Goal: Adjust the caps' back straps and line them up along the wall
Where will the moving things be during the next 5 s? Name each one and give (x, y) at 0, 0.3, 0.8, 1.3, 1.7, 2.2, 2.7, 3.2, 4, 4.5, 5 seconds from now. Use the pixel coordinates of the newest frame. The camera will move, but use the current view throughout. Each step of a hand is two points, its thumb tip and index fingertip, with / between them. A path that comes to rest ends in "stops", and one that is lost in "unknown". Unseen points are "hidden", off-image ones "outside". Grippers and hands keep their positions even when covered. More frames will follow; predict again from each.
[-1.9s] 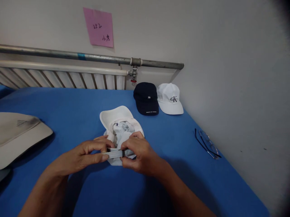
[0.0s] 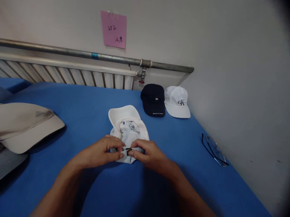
white cap with navy polo logo: (128, 132) (128, 131) (128, 133) (127, 133) (126, 134) (127, 136) (125, 138) (123, 139) stops
left hand: (124, 154)/(119, 159) (122, 151)/(119, 155) (124, 152)/(118, 154) (124, 151)/(117, 154) (124, 152)/(118, 155) (119, 146)/(122, 146) (124, 149)/(124, 151) (123, 147)/(126, 157) (123, 151)/(129, 141) (127, 152)/(128, 141) (129, 152)/(130, 142)
right hand: (130, 152)/(130, 153) (129, 155)/(126, 152) (129, 155)/(128, 155) (127, 153)/(133, 159) (128, 152)/(129, 154) (141, 141)/(139, 144) (132, 152)/(130, 146) (130, 155)/(130, 158) (129, 153)/(129, 157) (133, 155)/(133, 159) (133, 155)/(128, 158)

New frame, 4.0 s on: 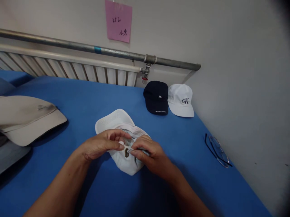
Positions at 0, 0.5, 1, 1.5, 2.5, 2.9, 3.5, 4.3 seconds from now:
left hand: (125, 148)/(131, 138) (129, 149)/(131, 139) (131, 149)/(133, 139) (130, 147)/(131, 138) (129, 147)/(130, 137) (131, 149)/(132, 140) (133, 152)/(136, 147) (134, 156)/(132, 156)
right hand: (131, 151)/(132, 154) (135, 153)/(136, 156) (135, 153)/(130, 155) (132, 150)/(129, 152) (137, 151)/(134, 146) (133, 153)/(133, 152) (136, 151)/(136, 149) (136, 157)/(138, 155)

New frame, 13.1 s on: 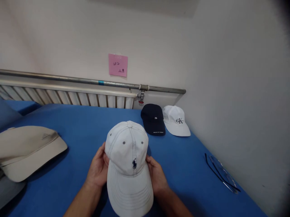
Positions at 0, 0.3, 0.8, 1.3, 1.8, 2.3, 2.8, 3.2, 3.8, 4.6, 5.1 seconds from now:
white cap with navy polo logo: (129, 167) (135, 160) (130, 154) (122, 148) (122, 145) (125, 140) (126, 140) stops
left hand: (108, 145)/(112, 141) (119, 151)/(124, 146) (117, 150)/(123, 143) (112, 147)/(118, 143) (110, 145)/(114, 139) (121, 153)/(120, 139) (124, 154)/(124, 141) (123, 150)/(124, 146) (123, 152)/(124, 145) (123, 161)/(125, 148) (121, 162)/(124, 149)
right hand: (143, 156)/(143, 158) (148, 153)/(147, 155) (146, 153)/(145, 153) (140, 161)/(139, 161) (141, 159)/(140, 158) (142, 157)/(141, 157) (142, 155)/(142, 157) (144, 153)/(145, 156) (143, 155)/(144, 155) stops

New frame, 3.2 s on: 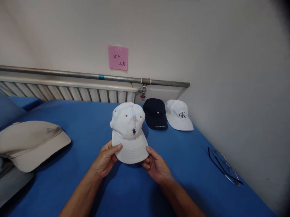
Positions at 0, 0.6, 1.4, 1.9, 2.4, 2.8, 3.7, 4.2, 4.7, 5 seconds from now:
left hand: (124, 144)/(125, 140) (125, 146)/(126, 138) (125, 154)/(126, 142) (123, 155)/(126, 143) (122, 155)/(126, 144) (122, 154)/(127, 143) (123, 153)/(124, 145) (123, 152)/(125, 142) stops

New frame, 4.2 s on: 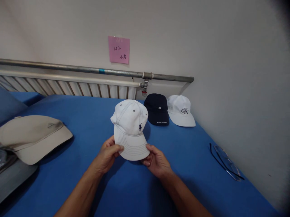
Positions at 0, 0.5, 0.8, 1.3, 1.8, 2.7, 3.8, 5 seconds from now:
white cap with navy polo logo: (130, 129) (130, 129) (130, 129) (130, 129) (130, 129) (137, 137) (131, 137) (131, 138)
left hand: (125, 147)/(127, 137) (125, 148)/(127, 137) (126, 146)/(127, 136) (126, 146)/(127, 136) (127, 145)/(127, 135) (124, 140)/(126, 136) (115, 138)/(118, 135) (116, 140)/(117, 135)
right hand: (145, 144)/(147, 147) (144, 145)/(146, 146) (144, 145)/(146, 146) (144, 145)/(146, 147) (143, 145)/(147, 147) (151, 142)/(151, 143) (146, 152)/(147, 151) (147, 153)/(147, 151)

